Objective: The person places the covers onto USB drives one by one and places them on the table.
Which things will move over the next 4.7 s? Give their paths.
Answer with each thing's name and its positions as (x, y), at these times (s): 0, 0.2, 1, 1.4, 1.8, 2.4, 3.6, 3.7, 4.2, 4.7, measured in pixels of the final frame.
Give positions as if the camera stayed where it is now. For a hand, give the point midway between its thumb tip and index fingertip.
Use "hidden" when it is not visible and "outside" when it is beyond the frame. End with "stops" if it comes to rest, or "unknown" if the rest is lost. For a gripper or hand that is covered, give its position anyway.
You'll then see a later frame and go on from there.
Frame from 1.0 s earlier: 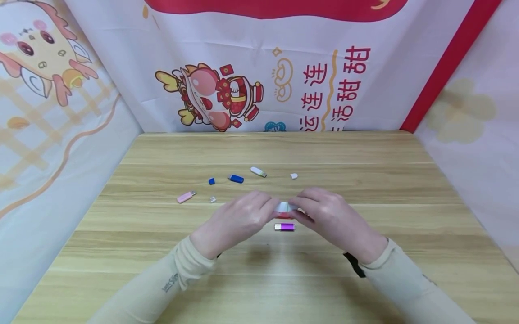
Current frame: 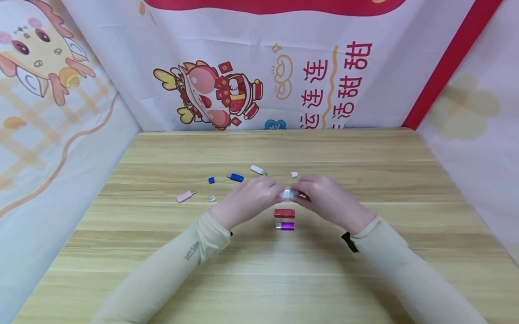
white capped USB drive: (287, 193) (288, 192) (287, 199) (285, 200) (286, 202) stops
left hand: (279, 196) (282, 195) (282, 201) (280, 202) (281, 201) (280, 203) (274, 195) (270, 188) (256, 171) (257, 173)
right hand: (287, 198) (288, 196) (286, 201) (285, 203) (287, 203) (287, 202) (293, 191) (297, 185) (293, 173) (288, 176)

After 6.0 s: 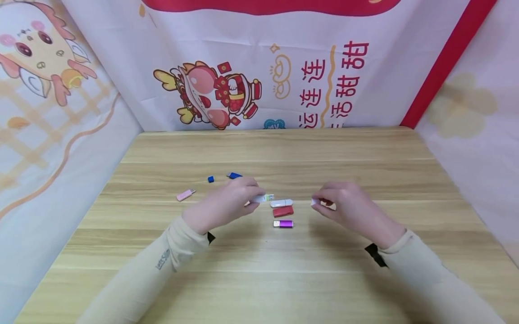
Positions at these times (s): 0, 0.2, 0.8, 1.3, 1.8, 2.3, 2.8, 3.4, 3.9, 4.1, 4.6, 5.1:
white USB drive with green band: (262, 198) (267, 206) (281, 221) (284, 224) (285, 226) (287, 226) (286, 224) (287, 224) (287, 224) (287, 225) (290, 224) (291, 224)
white USB cap: (314, 202) (312, 207) (306, 221) (303, 225) (300, 226) stops
left hand: (259, 203) (264, 208) (273, 222) (276, 225) (279, 227) (280, 228) (279, 226) (280, 226) (280, 224) stops
right hand: (308, 205) (305, 210) (300, 222) (296, 228) (293, 229) stops

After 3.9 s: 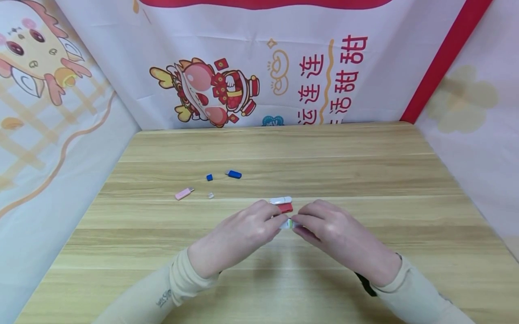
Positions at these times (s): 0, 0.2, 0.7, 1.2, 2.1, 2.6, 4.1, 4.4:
white USB drive with green band: (285, 224) (285, 225) (288, 224) (289, 224) (290, 223) (289, 218) (310, 189) (315, 194)
white USB cap: (295, 224) (294, 224) (295, 224) (296, 224) (297, 223) (300, 218) (316, 190) (320, 195)
left hand: (280, 223) (280, 223) (280, 221) (282, 220) (283, 221) (280, 220) (302, 194) (306, 197)
right hand: (289, 229) (290, 228) (291, 229) (292, 229) (291, 226) (293, 221) (312, 193) (318, 197)

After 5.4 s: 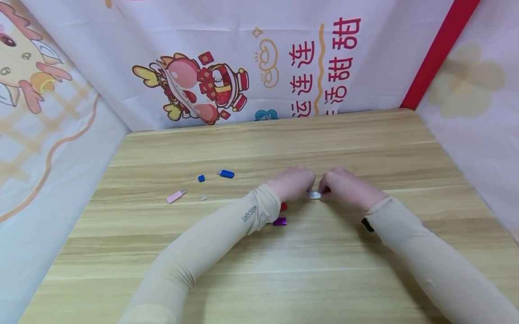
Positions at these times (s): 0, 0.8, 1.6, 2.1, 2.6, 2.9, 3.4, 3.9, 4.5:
blue USB drive: (226, 174) (226, 174) (226, 174) (226, 174) (222, 173) (220, 175) (229, 170) (254, 164) (290, 185)
blue USB cap: (201, 178) (201, 178) (201, 178) (201, 178) (200, 177) (199, 177) (200, 178) (211, 174) (242, 191)
left hand: (303, 191) (298, 193) (204, 170) (196, 178) (197, 179) (197, 181) (197, 182) (210, 177) (241, 196)
right hand: (316, 197) (313, 198) (259, 173) (223, 175) (217, 178) (214, 178) (223, 175) (244, 172) (279, 191)

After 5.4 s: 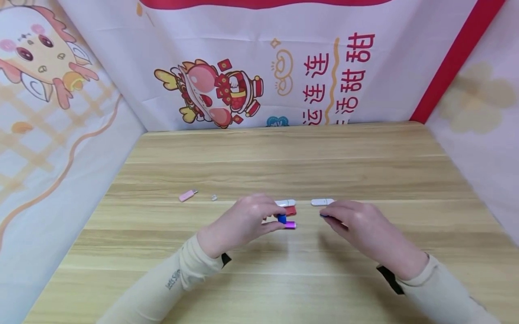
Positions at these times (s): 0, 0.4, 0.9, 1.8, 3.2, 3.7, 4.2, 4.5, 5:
blue USB drive: (324, 215) (308, 208) (306, 205) (298, 210) stops
blue USB cap: (281, 218) (282, 214) (282, 210) (283, 209) (283, 212) (285, 211) (284, 210) (286, 209) (290, 210)
right hand: (318, 218) (313, 208) (312, 201) (302, 209) (294, 217) (293, 215) (290, 214) (295, 210) (299, 212)

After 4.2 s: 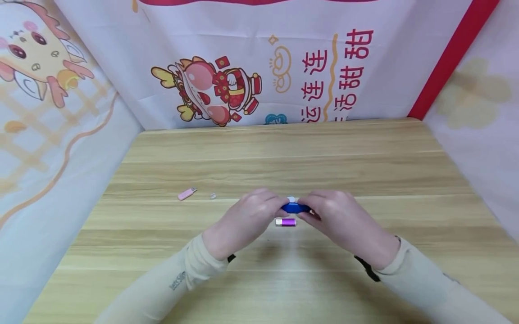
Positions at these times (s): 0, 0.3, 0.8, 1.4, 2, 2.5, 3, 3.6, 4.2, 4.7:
blue USB drive: (298, 208) (297, 206) (298, 208) (311, 203) (328, 206) (328, 209) (326, 211) (327, 210) hidden hidden
blue USB cap: (285, 208) (287, 207) (292, 208) (303, 204) (319, 206) (320, 209) (319, 211) (317, 211) hidden hidden
left hand: (286, 210) (288, 211) (288, 212) (298, 207) (316, 207) (317, 210) (310, 208) (246, 183) (188, 187) (180, 194)
right hand: (291, 211) (296, 208) (300, 210) (310, 205) (325, 209) (326, 213) (327, 212) (303, 193) (249, 192) (213, 192)

